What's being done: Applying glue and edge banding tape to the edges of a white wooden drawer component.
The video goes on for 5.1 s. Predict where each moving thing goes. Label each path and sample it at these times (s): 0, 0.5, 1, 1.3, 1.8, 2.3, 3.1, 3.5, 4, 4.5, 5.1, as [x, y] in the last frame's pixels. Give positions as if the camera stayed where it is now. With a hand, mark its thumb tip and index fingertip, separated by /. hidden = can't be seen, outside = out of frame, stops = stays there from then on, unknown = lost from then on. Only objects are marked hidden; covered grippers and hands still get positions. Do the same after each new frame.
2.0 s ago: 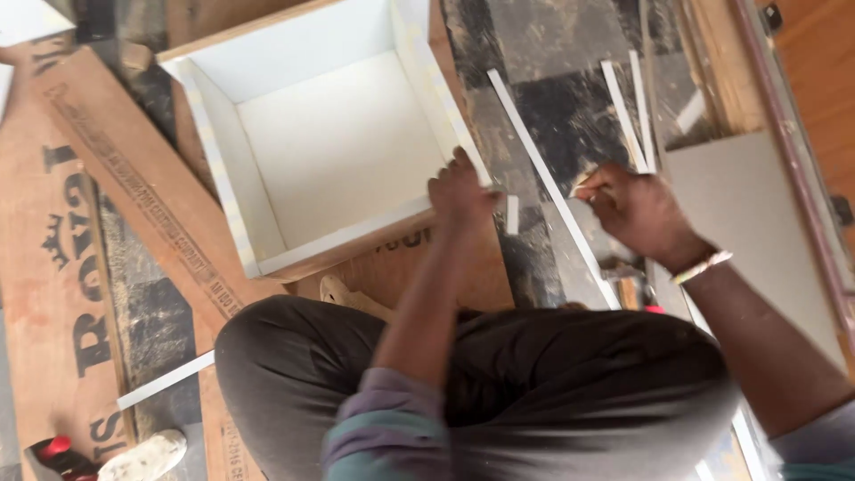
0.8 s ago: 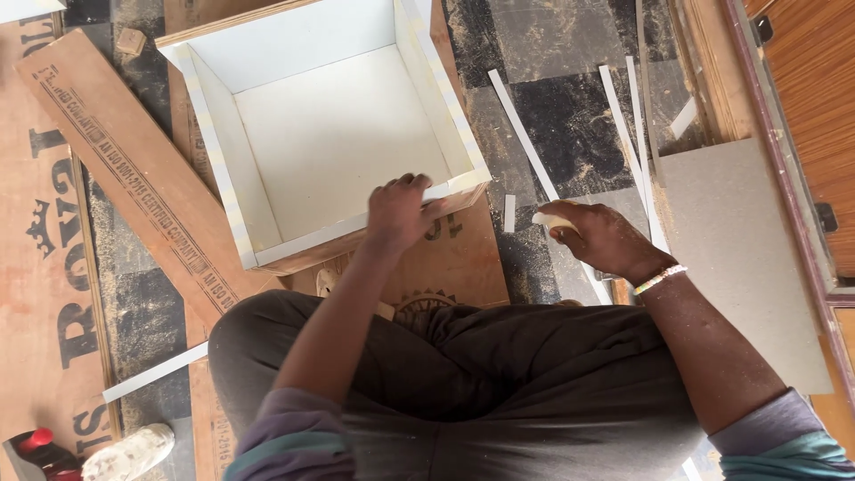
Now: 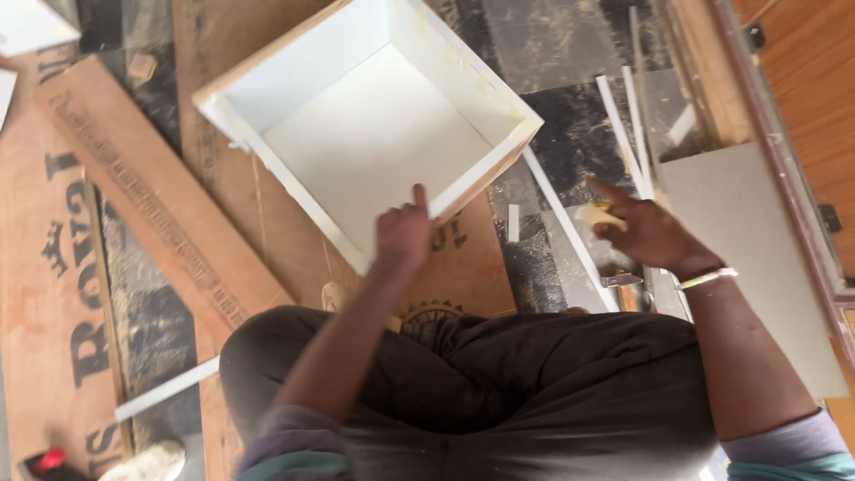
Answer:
white wooden drawer: [370, 123] [399, 113] [399, 126] [399, 126] [399, 126] [399, 126] [399, 126] [399, 126] [395, 120] [341, 118] [341, 118]
roll of masking tape: [604, 216] [604, 200] [408, 97] [379, 65] [386, 53] [568, 69] [491, 178] [428, 218] [528, 230] [473, 231] [480, 202]
left hand: [441, 221]/[416, 191] [476, 241]/[452, 190] [322, 201]/[396, 164] [307, 194]/[356, 143] [315, 155]/[386, 133] [351, 148]/[375, 143] [350, 154]/[363, 144] [367, 167]/[378, 143] [447, 263]/[434, 203] [436, 216]/[431, 196] [458, 137]/[447, 144]
right hand: [585, 230]/[579, 179] [599, 218]/[590, 169] [356, 123]/[374, 78] [381, 83]/[388, 27] [371, 109]/[377, 54] [571, 129]/[533, 128] [493, 237]/[462, 222] [398, 292]/[387, 239] [514, 259]/[509, 210] [488, 260]/[500, 184] [478, 168]/[478, 174]

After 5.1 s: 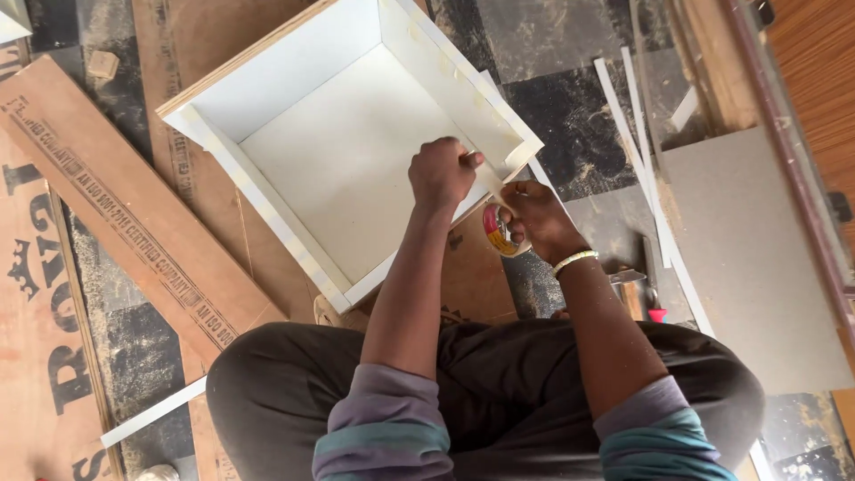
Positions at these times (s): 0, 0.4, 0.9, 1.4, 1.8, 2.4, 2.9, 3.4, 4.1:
roll of masking tape: [504, 228] [495, 235] [496, 244] [509, 238] [623, 213] [482, 310] [442, 392] [511, 221] [468, 274]
left hand: [479, 156]/[465, 162] [483, 188]/[471, 202] [510, 197]/[483, 200] [495, 200]/[484, 189] [464, 227]/[459, 205] [450, 235]/[440, 218] [453, 233]/[447, 214] [447, 216]/[432, 203] [424, 203]/[422, 207]
right hand: [502, 193]/[500, 196] [492, 197]/[490, 204] [492, 203]/[489, 208] [509, 222]/[514, 221] [616, 208]/[624, 211] [459, 422]/[551, 208] outside/[547, 287] [499, 252]/[528, 162] [465, 243]/[467, 236]

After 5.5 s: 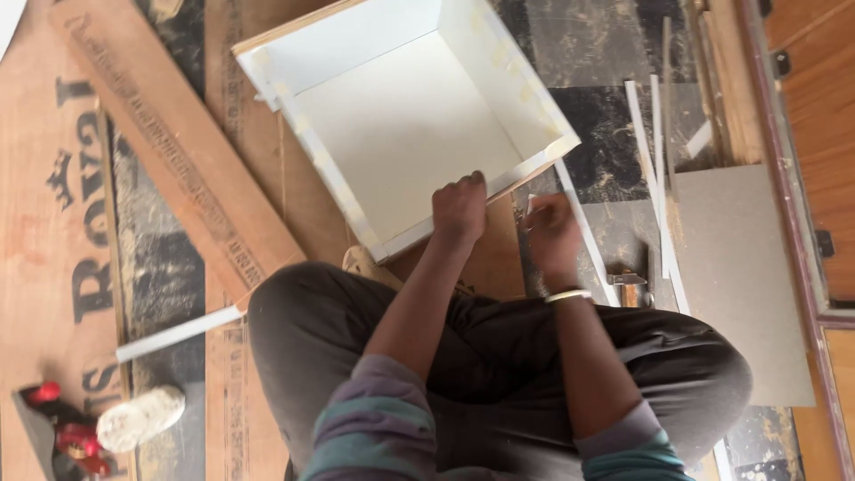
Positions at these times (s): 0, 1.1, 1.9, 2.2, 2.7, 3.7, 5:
roll of masking tape: [537, 214] [462, 252] [461, 264] [501, 253] [496, 230] [409, 270] [404, 273]
left hand: [471, 205]/[472, 192] [458, 197]/[436, 200] [468, 211]/[449, 214] [458, 219]/[452, 203] [409, 236]/[402, 226] [386, 210]/[367, 213] [389, 230]/[377, 229]
right hand: [539, 210]/[537, 203] [456, 214]/[453, 220] [462, 223]/[457, 221] [498, 235]/[499, 236] [486, 220]/[491, 226] [408, 248]/[411, 232] [389, 245]/[399, 248]

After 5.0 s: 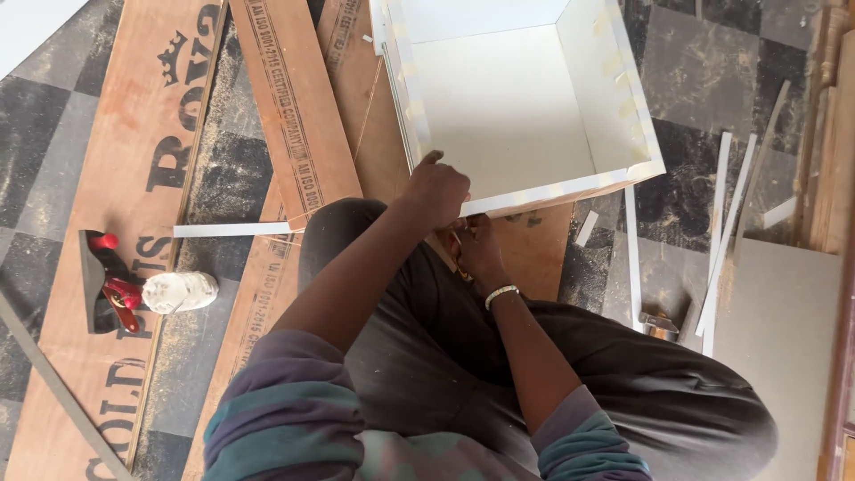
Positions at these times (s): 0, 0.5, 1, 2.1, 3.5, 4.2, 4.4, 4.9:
roll of masking tape: [458, 251] [453, 248] [535, 243] [486, 230] [480, 247] [483, 255] [478, 251] [558, 228]
left hand: [460, 205]/[449, 200] [455, 213]/[455, 201] [448, 206]/[449, 199] [495, 183]/[477, 185] [481, 187]/[480, 195] [497, 215]/[484, 205] [497, 213]/[489, 203] [539, 205]/[518, 174]
right hand: [455, 219]/[461, 226] [450, 229]/[463, 219] [535, 222]/[527, 231] [512, 211]/[522, 185] [492, 217]/[498, 211] [489, 223]/[480, 224] [489, 238]/[498, 236] [561, 224]/[627, 194]

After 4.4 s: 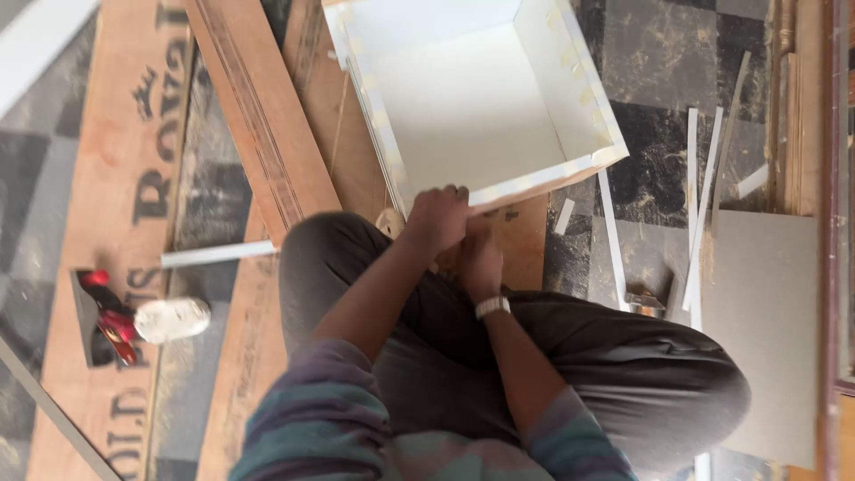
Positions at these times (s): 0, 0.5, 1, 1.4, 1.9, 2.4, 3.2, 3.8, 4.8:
white wooden drawer: [474, 87] [474, 87] [474, 87] [474, 87] [474, 87] [474, 87] [472, 95] [474, 100] [444, 72]
roll of masking tape: [457, 254] [521, 219] [556, 189] [560, 193] [552, 209] [570, 224] [560, 219] [582, 232] [549, 239]
left hand: [466, 215]/[457, 206] [501, 201]/[478, 175] [555, 141]/[544, 143] [554, 147]/[537, 151] [588, 163]/[560, 178] [556, 161]/[555, 150] [413, 217]/[412, 202] [420, 223]/[421, 199] [333, 116]/[287, 123]
right hand: [465, 239]/[474, 237] [521, 216]/[579, 178] [578, 169]/[580, 160] [566, 167]/[567, 172] [561, 180]/[555, 185] [580, 207]/[577, 208] [550, 225]/[585, 194] [534, 219]/[565, 195] [531, 148]/[546, 154]

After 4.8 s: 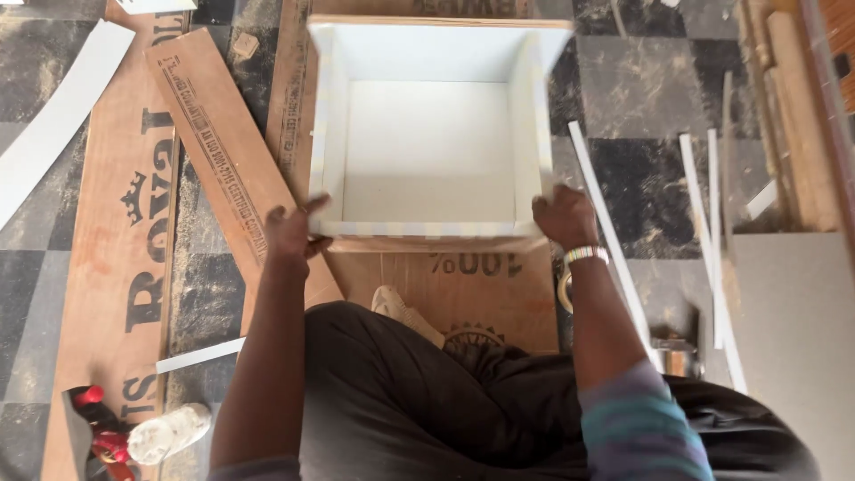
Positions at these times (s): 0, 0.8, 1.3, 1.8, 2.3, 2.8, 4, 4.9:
white wooden drawer: [434, 134] [441, 149] [429, 152] [415, 171] [414, 176] [409, 165] stops
roll of masking tape: [566, 291] [566, 291] [570, 290] [570, 282] [579, 266] [556, 190] [341, 215] [347, 219]
left hand: [325, 201]/[283, 208] [361, 180]/[357, 173] [333, 153]/[291, 136] [287, 163]/[255, 163] [282, 190]/[273, 186] [262, 188]/[257, 184] [263, 184]/[259, 197] [311, 204]/[297, 211]
right hand: [536, 198]/[554, 200] [583, 187]/[611, 156] [557, 284]/[580, 262] [570, 289]/[569, 267] [587, 285]/[579, 272] [566, 213]/[552, 200] [305, 195]/[311, 188] [318, 213]/[316, 211]

